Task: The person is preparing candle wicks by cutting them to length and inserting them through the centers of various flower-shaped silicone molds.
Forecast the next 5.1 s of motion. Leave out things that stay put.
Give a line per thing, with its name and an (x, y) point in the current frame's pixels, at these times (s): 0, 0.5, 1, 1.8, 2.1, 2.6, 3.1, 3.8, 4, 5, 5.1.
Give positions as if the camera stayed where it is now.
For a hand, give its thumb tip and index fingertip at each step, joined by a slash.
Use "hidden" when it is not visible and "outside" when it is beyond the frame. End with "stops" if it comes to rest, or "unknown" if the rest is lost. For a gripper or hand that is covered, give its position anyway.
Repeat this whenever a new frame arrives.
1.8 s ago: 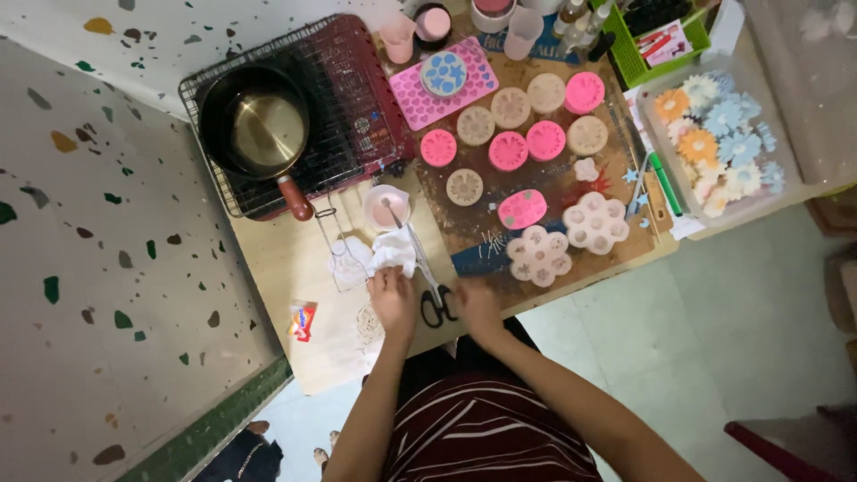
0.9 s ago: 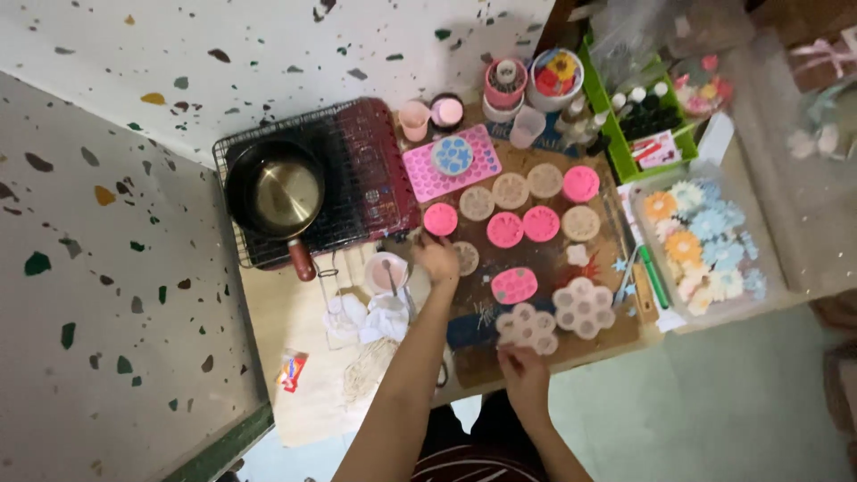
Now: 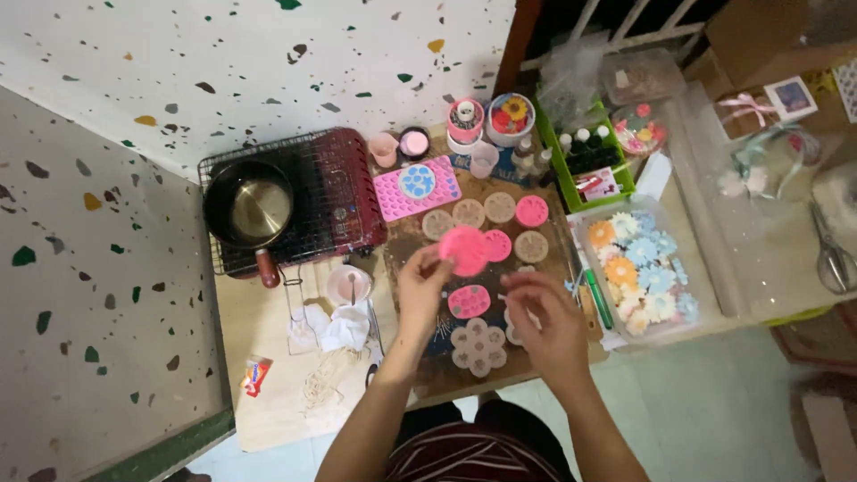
round pink silicone mold: (463, 250) (495, 290) (499, 295) (496, 303) (498, 304) (508, 309) (512, 310) (515, 310) (516, 309) (497, 312) (497, 311)
short white wick: hidden (512, 303) (512, 306) (513, 310) (512, 326) (519, 325) (531, 331) (527, 326) (528, 326) (510, 323) (507, 323)
left hand: (450, 260)/(444, 247) (481, 306)/(481, 279) (490, 317)/(485, 292) (483, 309)/(481, 280) (486, 313)/(480, 285) (497, 322)/(485, 292) (501, 326)/(489, 298) (504, 327)/(489, 300) (505, 329)/(493, 302) (492, 318)/(478, 295) (494, 320)/(478, 294)
right hand: (511, 303)/(511, 297) (512, 312)/(521, 306) (514, 313)/(521, 304) (513, 328)/(516, 314) (508, 328)/(514, 320) (518, 330)/(530, 326) (523, 331)/(546, 326) (521, 328)/(544, 320) (522, 327)/(547, 314) (516, 325)/(531, 312) (514, 324)/(535, 310)

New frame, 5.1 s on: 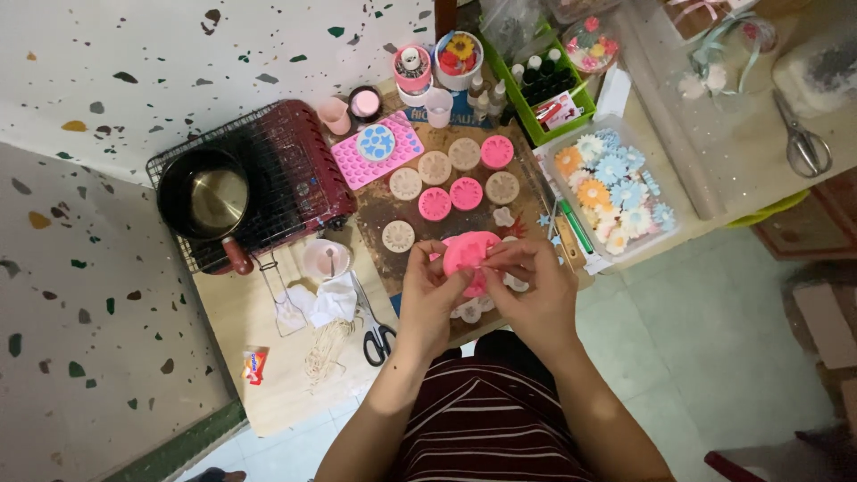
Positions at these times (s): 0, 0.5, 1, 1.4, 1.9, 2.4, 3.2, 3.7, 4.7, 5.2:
round pink silicone mold: (471, 261) (457, 265) (471, 262) (500, 255) (524, 281) (525, 283) (520, 279) (518, 263) (513, 259) (471, 248)
long wooden skewer: hidden hidden (557, 225) (580, 241) (661, 297) (677, 305) (645, 340) (596, 304) (526, 251) (542, 223)
short white wick: (478, 269) hidden hidden hidden (530, 292) (531, 293) (522, 272) (517, 261) hidden hidden
left hand: (468, 270)/(449, 248) (453, 267)/(435, 253) (468, 259)/(447, 247) (494, 251)/(472, 218) (517, 286)/(497, 234) (519, 285)/(500, 233) (512, 281)/(491, 234) (504, 263)/(487, 226) (496, 260)/(486, 233) (461, 256)/(444, 234)
right hand: (485, 270)/(504, 252) (519, 254)/(522, 249) (573, 264)/(580, 256) (622, 273)/(624, 265) (564, 295)/(571, 288) (559, 295)/(564, 286) (540, 292)/(541, 287) (588, 291)/(566, 277) (519, 268)/(524, 252) (522, 253)/(522, 241)

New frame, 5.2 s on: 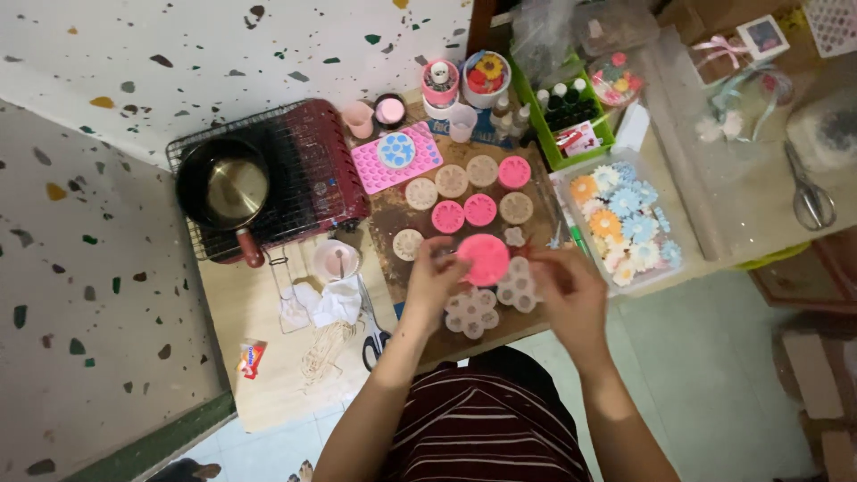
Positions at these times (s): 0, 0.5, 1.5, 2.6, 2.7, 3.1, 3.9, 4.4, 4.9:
round pink silicone mold: (482, 260) (396, 221) (388, 207) stops
round beige silicone mold: (407, 244) (407, 244) (407, 244) (407, 244) (407, 244) (407, 244) (393, 240) (395, 238) (462, 239)
long wooden skewer: (557, 241) (607, 296) (572, 258) (475, 253) (466, 260) (444, 262) (405, 260) (470, 245) (538, 181)
left hand: (471, 267)/(456, 244) (396, 226)/(389, 227) (397, 242)/(389, 232) (432, 283)/(427, 288) (420, 278)/(416, 277) (394, 255)/(388, 255) (394, 239)/(383, 233) (400, 244)/(392, 240) (442, 254)/(439, 230)
right hand: (535, 268)/(536, 257) (586, 327)/(587, 330) (574, 291)/(578, 287) (474, 289)/(471, 284) (460, 286)/(460, 281) (453, 294)/(455, 288) (402, 285)/(407, 283) (451, 278)/(453, 276) (495, 255)/(526, 231)

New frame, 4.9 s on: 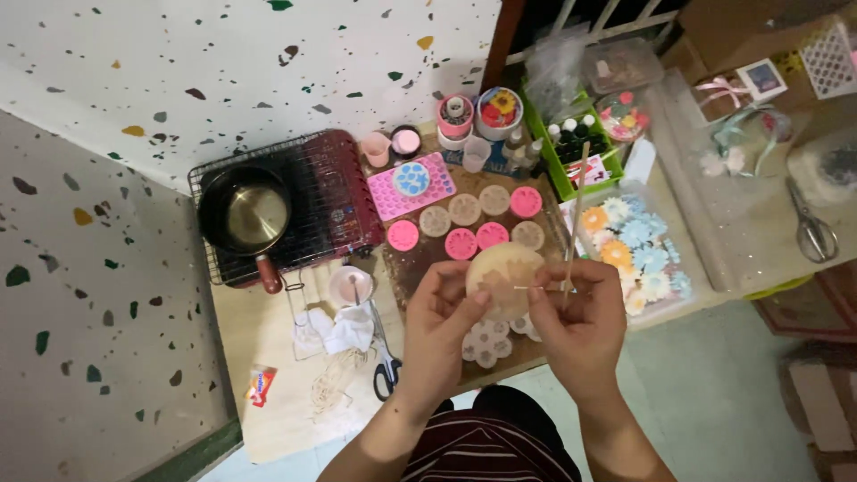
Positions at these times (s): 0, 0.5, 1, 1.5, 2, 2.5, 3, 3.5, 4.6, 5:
round beige silicone mold: (505, 278) (534, 283) (545, 287) (539, 284) (521, 278) (420, 267) (423, 267) (424, 267) (457, 260) (490, 266)
long wooden skewer: (576, 221) (619, 244) (578, 290) (573, 287) (534, 272) (581, 303) (582, 310) (578, 311) (562, 277) (561, 293)
short white wick: (532, 288) (558, 293) (559, 296) hidden hidden hidden hidden hidden hidden hidden
left hand: (484, 294)/(478, 269) (521, 306)/(511, 278) (537, 315)/(523, 284) (535, 308)/(523, 280) (511, 294)/(504, 277) (413, 267)/(408, 266) (413, 262)/(404, 260) (417, 281)/(423, 263) (444, 270)/(440, 263) (484, 292)/(465, 271)
right hand: (533, 292)/(565, 270) (559, 300)/(604, 285) (560, 301)/(595, 295) (552, 296)/(589, 285) (521, 288)/(547, 276) (563, 336)/(577, 334) (563, 347)/(576, 342) (563, 350)/(576, 345) (574, 300)/(553, 307) (555, 291)/(559, 280)

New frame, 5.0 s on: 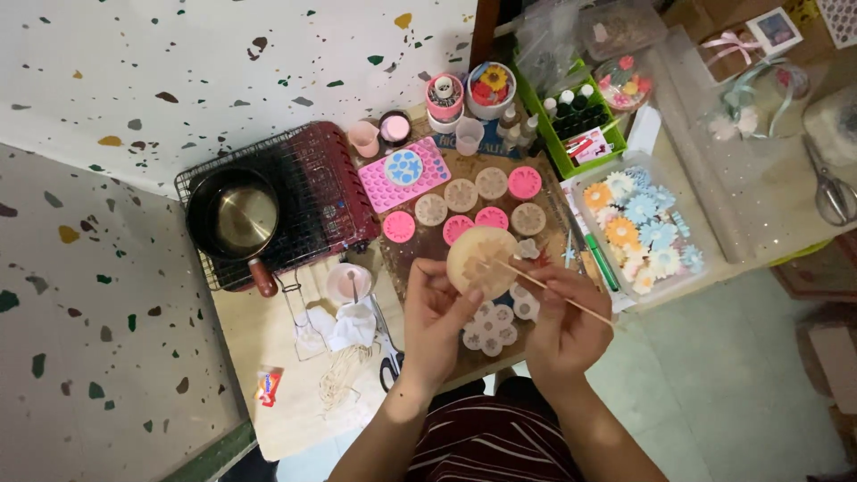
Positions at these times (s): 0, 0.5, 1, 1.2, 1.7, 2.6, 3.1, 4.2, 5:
round beige silicone mold: (483, 262) (492, 271) (486, 279) (486, 281) (491, 284) (504, 249) (472, 253) (419, 252) (412, 255)
long wooden skewer: (556, 293) (548, 282) (641, 281) (638, 285) (585, 290) (552, 235) (539, 214) (568, 316) (543, 316)
left hand: (477, 292)/(456, 271) (480, 302)/(458, 280) (463, 301)/(443, 281) (464, 301)/(447, 281) (478, 305)/(454, 288) (428, 241)/(441, 216) (424, 231)/(456, 226) (411, 250)/(407, 251) (449, 296)/(439, 299)
right hand: (550, 291)/(554, 279) (549, 285)/(552, 279) (585, 271)/(580, 267) (587, 276)/(583, 270) (568, 277)/(570, 274) (520, 267)/(539, 245) (500, 257)/(495, 251) (546, 348)/(548, 349) (530, 339)/(531, 338)

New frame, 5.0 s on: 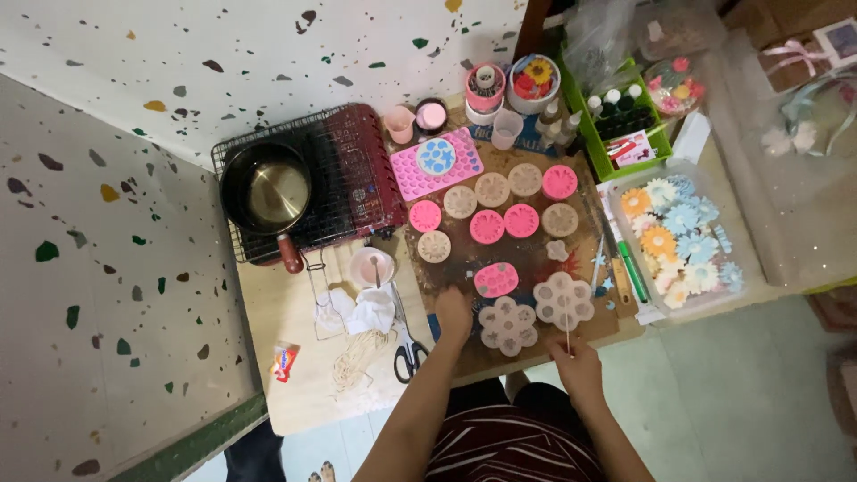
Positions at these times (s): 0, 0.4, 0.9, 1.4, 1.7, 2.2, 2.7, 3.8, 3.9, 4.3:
round beige silicone mold: (459, 201) (459, 201) (459, 201) (467, 186) (514, 211) (655, 343) (650, 330) (631, 313) (627, 310) (614, 298)
long wooden skewer: (566, 321) (522, 288) (567, 283) (597, 279) (636, 267) (650, 282) hidden (608, 292) (606, 291) (589, 278)
short white wick: hidden hidden hidden hidden (612, 277) (626, 326) (615, 328) (603, 307) (601, 306) hidden
left hand: (470, 291)/(459, 292) (494, 302)/(495, 305) (452, 209)/(441, 199) (457, 206)/(453, 185) (490, 216)/(485, 213) (574, 310)/(573, 287) (581, 318)/(573, 296) (581, 313)/(574, 288) (580, 311)/(573, 286) (573, 302)/(566, 280)
right hand: (551, 343)/(551, 342) (503, 318)/(508, 305) (549, 303)/(548, 296) (572, 310)/(574, 305) (595, 275)/(596, 264) (623, 321)/(632, 311) (614, 323)/(619, 306) (603, 307)/(606, 295) (599, 305)/(605, 294) (590, 296)/(595, 286)

